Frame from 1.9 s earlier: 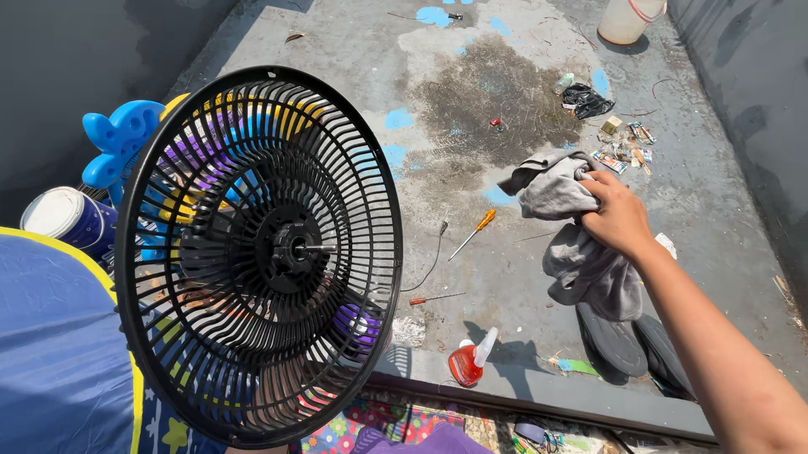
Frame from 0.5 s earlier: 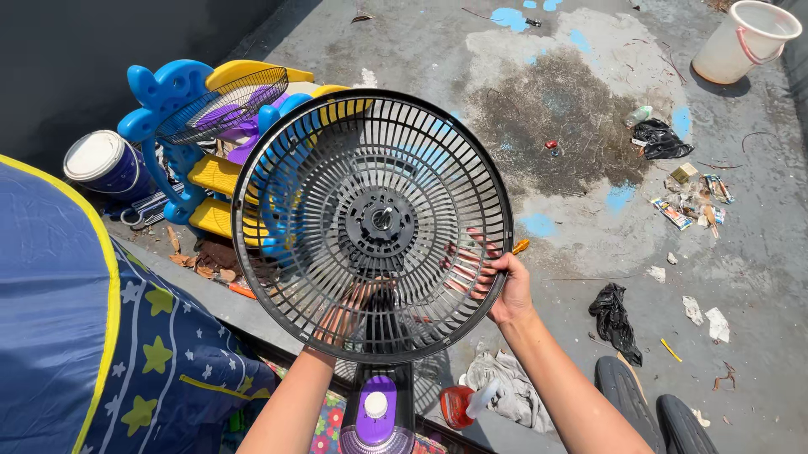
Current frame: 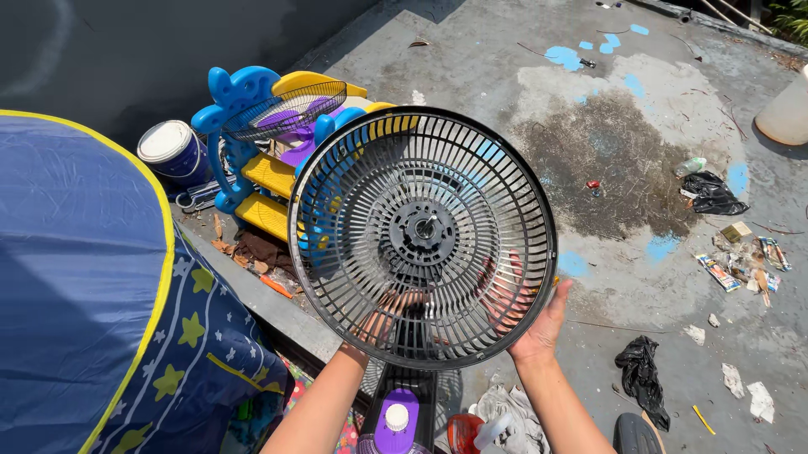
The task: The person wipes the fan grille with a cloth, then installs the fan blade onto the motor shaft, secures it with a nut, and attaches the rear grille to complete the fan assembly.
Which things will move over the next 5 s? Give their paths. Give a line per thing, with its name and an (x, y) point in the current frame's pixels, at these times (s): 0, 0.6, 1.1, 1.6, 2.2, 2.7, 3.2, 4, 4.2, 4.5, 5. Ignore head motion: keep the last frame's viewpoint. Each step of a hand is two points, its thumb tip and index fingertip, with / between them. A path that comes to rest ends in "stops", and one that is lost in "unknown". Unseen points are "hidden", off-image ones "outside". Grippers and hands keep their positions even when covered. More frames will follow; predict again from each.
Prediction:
black fan body with rear grille: (423, 232) (455, 215) (440, 205) (457, 201) (457, 207) (460, 213) (433, 208) (423, 184) (446, 178) (444, 171) (426, 168)
right hand: (551, 277)/(507, 255) (451, 272)/(422, 253) (426, 264)/(408, 247) unknown

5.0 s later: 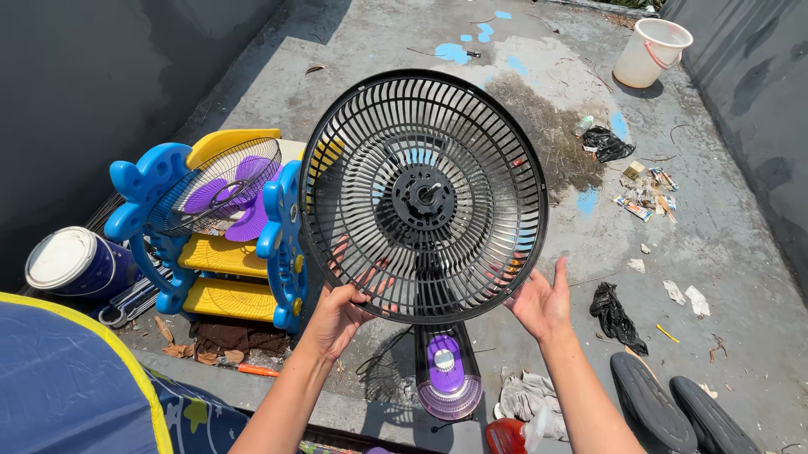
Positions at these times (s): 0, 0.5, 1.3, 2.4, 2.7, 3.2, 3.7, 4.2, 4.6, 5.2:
black fan body with rear grille: (424, 199) (424, 218) (398, 256) (414, 280) (418, 277) (417, 276) (414, 280) (413, 277) (413, 273) (421, 270)
black wire front grille: (217, 189) (217, 189) (217, 189) (217, 189) (217, 189) (217, 189) (217, 189) (220, 175) (254, 196) (302, 356)
left hand: (361, 295)/(360, 246) (355, 307)/(352, 256) (337, 308)/(337, 291) (362, 308)/(361, 293) (367, 299)/(365, 285) (355, 311)/(351, 298) (202, 198)/(217, 218) (226, 209)/(239, 203) (271, 287)/(248, 267) (303, 443)/(278, 424)
right hand: (547, 262)/(511, 261) (519, 229)/(501, 238) (475, 262)/(464, 263) (466, 299)/(462, 298) (469, 304)/(466, 302) (461, 314)/(461, 304) (458, 321)/(458, 311) (455, 317)/(455, 308) (455, 313)/(456, 303) (466, 309)/(467, 299)

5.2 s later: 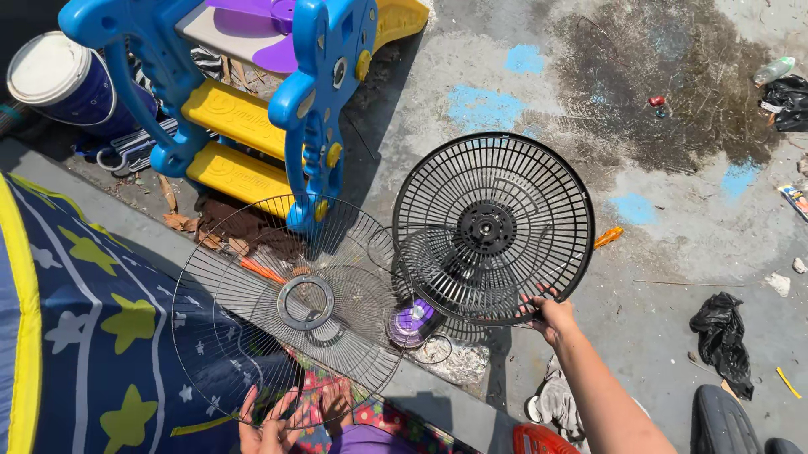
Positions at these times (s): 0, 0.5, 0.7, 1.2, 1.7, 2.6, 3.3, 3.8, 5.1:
black fan body with rear grille: (486, 228) (506, 228) (490, 233) (478, 239) (497, 264) (485, 243) (596, 236) (655, 272) (625, 324)
black wire front grille: (304, 301) (330, 308) (352, 310) (357, 299) stops
purple fan blade: (275, 18) (275, 18) (275, 18) (275, 18) (275, 18) outside (492, 212) (690, 181) (557, 248)
left hand: (280, 421)/(254, 386) (318, 387)/(293, 371) (339, 364)/(322, 356) (266, 201)/(277, 202) (268, 76)/(268, 91) (182, 40)/(174, 23) (402, 330)/(410, 309) (551, 347)/(561, 327) outside/(422, 439)
right hand: (534, 300)/(538, 285) (541, 305)/(544, 291) (538, 306)/(541, 293) (530, 311)/(534, 297) (542, 328)/(551, 313) (526, 319)/(530, 305) (641, 346)/(640, 321) (787, 419)/(769, 379) outside/(776, 401)

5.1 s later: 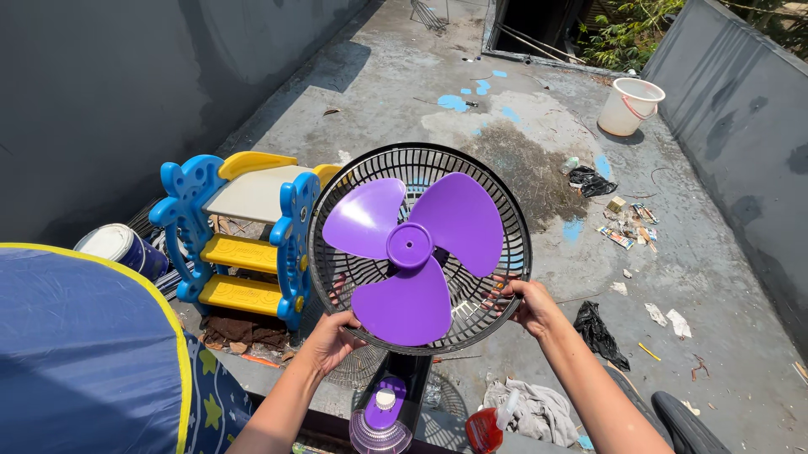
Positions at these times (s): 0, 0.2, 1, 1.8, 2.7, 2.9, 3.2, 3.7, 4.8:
black fan body with rear grille: (419, 252) (414, 256) (406, 245) (404, 238) (403, 245) (401, 248) (412, 243) (420, 245) (407, 244)
purple fan blade: (409, 245) (408, 248) (432, 221) (425, 211) (420, 214) (420, 218) (423, 217) (425, 222) (412, 223)
left hand: (356, 318)/(359, 312) (360, 327)/(363, 323) (360, 327)/(365, 306) (356, 322)/(362, 321) (353, 330)/(361, 315) (355, 330)/(361, 315) (358, 330)/(351, 304) (359, 332)/(360, 313) (353, 337)/(356, 324)
right hand: (506, 290)/(494, 277) (504, 268)/(494, 277) (466, 251)/(459, 230) (457, 241)/(453, 220) (451, 242)/(453, 220) (450, 246)/(460, 199) (417, 254)/(402, 198) (430, 225)/(424, 191) (413, 246)/(389, 209)

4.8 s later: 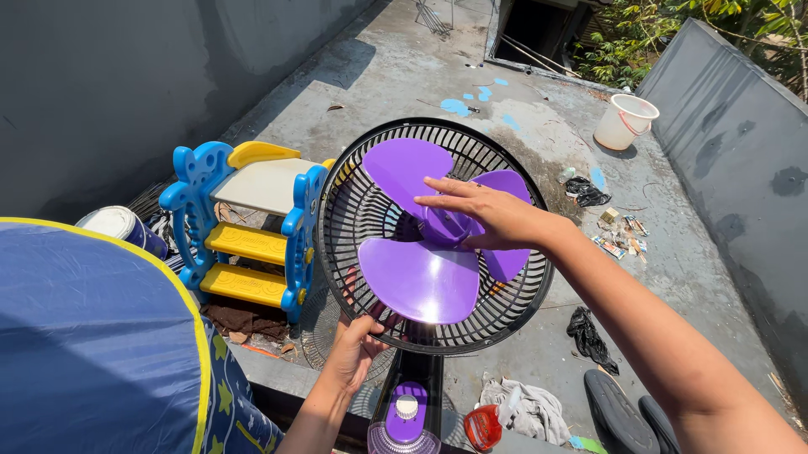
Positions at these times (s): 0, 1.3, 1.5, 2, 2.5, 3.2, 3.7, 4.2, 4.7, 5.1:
black fan body with rear grille: (432, 241) (429, 245) (421, 241) (428, 246) (427, 249) (428, 250) (425, 251) (407, 245) (425, 259) (423, 260)
purple fan blade: (446, 219) (440, 222) (429, 220) (438, 222) (437, 227) (437, 228) (434, 229) (415, 223) (433, 237) (431, 238)
right hand: (450, 239)/(430, 204) (481, 221)/(460, 199) (488, 214)/(468, 220) (477, 225)/(454, 204) (478, 194)/(452, 162) (478, 203)/(432, 174) (434, 223)/(427, 174) (473, 239)/(481, 276) (446, 210)/(421, 187) (442, 229)/(435, 201)

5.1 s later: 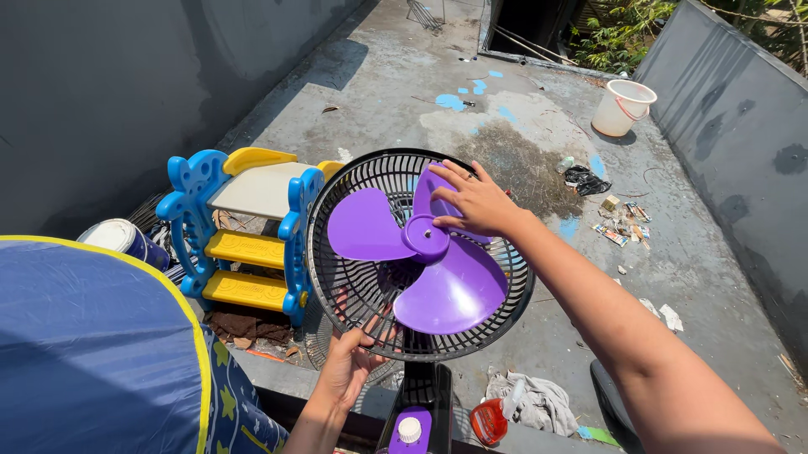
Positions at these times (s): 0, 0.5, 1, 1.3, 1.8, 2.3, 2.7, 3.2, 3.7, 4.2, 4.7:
black fan body with rear grille: (419, 257) (412, 257) (417, 255) (417, 256) (419, 264) (418, 266) (409, 265) (351, 268) (377, 291) (389, 315) (373, 315)
purple fan blade: (427, 235) (417, 236) (423, 233) (421, 234) (424, 242) (424, 247) (418, 246) (361, 251) (386, 277) (397, 302) (382, 307)
white plastic blade nut: hidden hidden hidden hidden hidden hidden hidden hidden (478, 382) (481, 379) (508, 337)
left hand: (369, 339)/(371, 311) (366, 329)/(368, 325) (368, 329)/(372, 321) (367, 332)/(374, 318) (368, 339)/(367, 312) (369, 342)/(365, 312) (361, 339)/(364, 322) (320, 344)/(328, 329) (349, 350)/(351, 333) (360, 364)/(359, 353) (363, 370)/(355, 356)
right hand: (437, 225)/(429, 197) (438, 224)/(458, 277) (453, 179)/(443, 217) (443, 227)/(424, 205) (438, 254)/(412, 224) (417, 245)/(439, 225) (416, 239)/(443, 236) (536, 281)/(527, 286) (513, 368)/(506, 362) (489, 391)/(479, 385) (509, 347)/(508, 335)

